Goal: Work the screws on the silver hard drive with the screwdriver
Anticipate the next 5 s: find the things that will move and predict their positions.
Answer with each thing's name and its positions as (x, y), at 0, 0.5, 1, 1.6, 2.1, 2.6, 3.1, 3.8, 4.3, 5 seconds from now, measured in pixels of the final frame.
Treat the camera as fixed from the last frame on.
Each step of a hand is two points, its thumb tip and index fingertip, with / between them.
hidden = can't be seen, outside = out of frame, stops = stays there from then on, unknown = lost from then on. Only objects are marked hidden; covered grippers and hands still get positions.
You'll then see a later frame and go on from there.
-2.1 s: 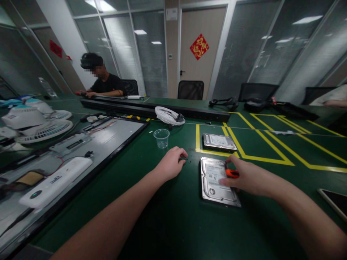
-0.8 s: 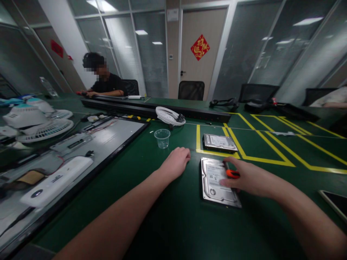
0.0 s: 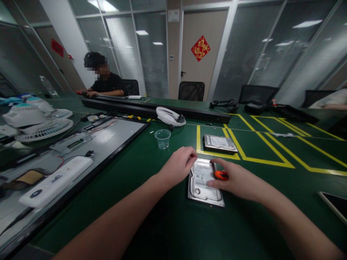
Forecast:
orange and black screwdriver: (220, 175) (235, 156) (230, 168) (225, 166) (225, 170) (227, 175) (224, 176) stops
left hand: (196, 158)/(197, 160) (214, 172)/(217, 177) (216, 175)/(219, 174) (211, 169)/(213, 164) (213, 171)/(212, 164) (205, 163)/(205, 159) (203, 162)/(204, 158) stops
right hand: (209, 180)/(211, 160) (222, 154)/(227, 161) (220, 175)/(225, 177) (218, 170)/(216, 173) (220, 174)/(215, 174) (225, 182)/(222, 182) (223, 183)/(219, 182) (222, 182)/(215, 181) (222, 182)/(217, 183) (218, 180)/(218, 183)

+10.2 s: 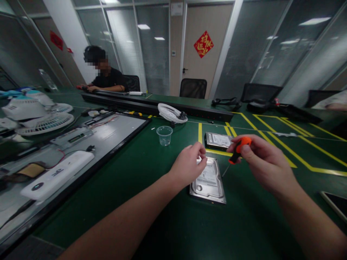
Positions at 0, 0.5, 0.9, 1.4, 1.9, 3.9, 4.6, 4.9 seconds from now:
left hand: (205, 159)/(205, 155) (204, 159)/(205, 155) (207, 159)/(208, 157) (229, 167)/(229, 159) (231, 167)/(235, 168) outside (201, 159)/(200, 151) (201, 159)/(200, 157)
right hand: (239, 146)/(232, 142) (239, 147)/(231, 143) (235, 148)/(235, 134) (247, 141)/(237, 134) (246, 142)/(235, 132) (241, 144)/(245, 137) (238, 144)/(244, 139) (246, 141)/(237, 133)

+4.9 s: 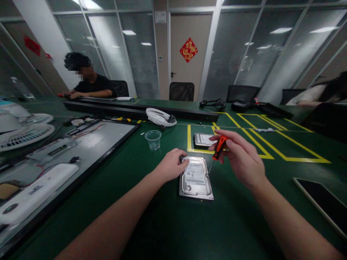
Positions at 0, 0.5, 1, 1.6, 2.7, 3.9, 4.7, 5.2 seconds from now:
right hand: (223, 140)/(215, 133) (221, 141)/(214, 134) (222, 140)/(216, 134) (224, 140)/(217, 133) (222, 140)/(218, 135) (217, 143)/(223, 138) (223, 140)/(216, 134) (223, 139)/(215, 133)

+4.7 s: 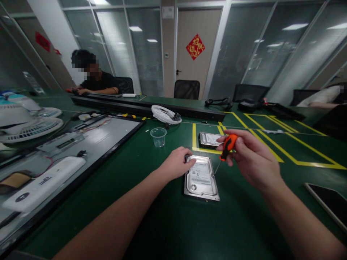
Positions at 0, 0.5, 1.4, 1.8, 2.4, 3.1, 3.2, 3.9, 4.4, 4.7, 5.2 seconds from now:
right hand: (234, 140)/(226, 133) (235, 138)/(226, 132) (229, 144)/(229, 133) (234, 141)/(232, 134) (232, 143)/(232, 134) (232, 143)/(231, 135) (236, 141)/(230, 135) (236, 139)/(228, 132) (239, 138)/(230, 133) (233, 140)/(231, 138) (233, 141)/(231, 138)

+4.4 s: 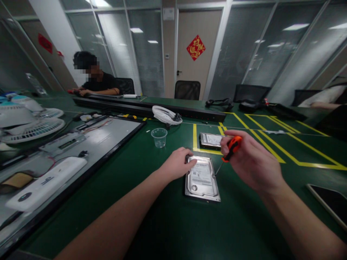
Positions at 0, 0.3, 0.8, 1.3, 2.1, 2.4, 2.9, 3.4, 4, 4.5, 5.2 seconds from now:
right hand: (240, 138)/(231, 133) (234, 141)/(232, 139) (234, 141)/(232, 139) (233, 142)/(232, 139) (238, 139)/(227, 139) (238, 140)/(230, 136) (239, 140)/(230, 138) (237, 140)/(230, 137) (241, 136)/(226, 137) (240, 136)/(227, 137) (236, 140)/(229, 141)

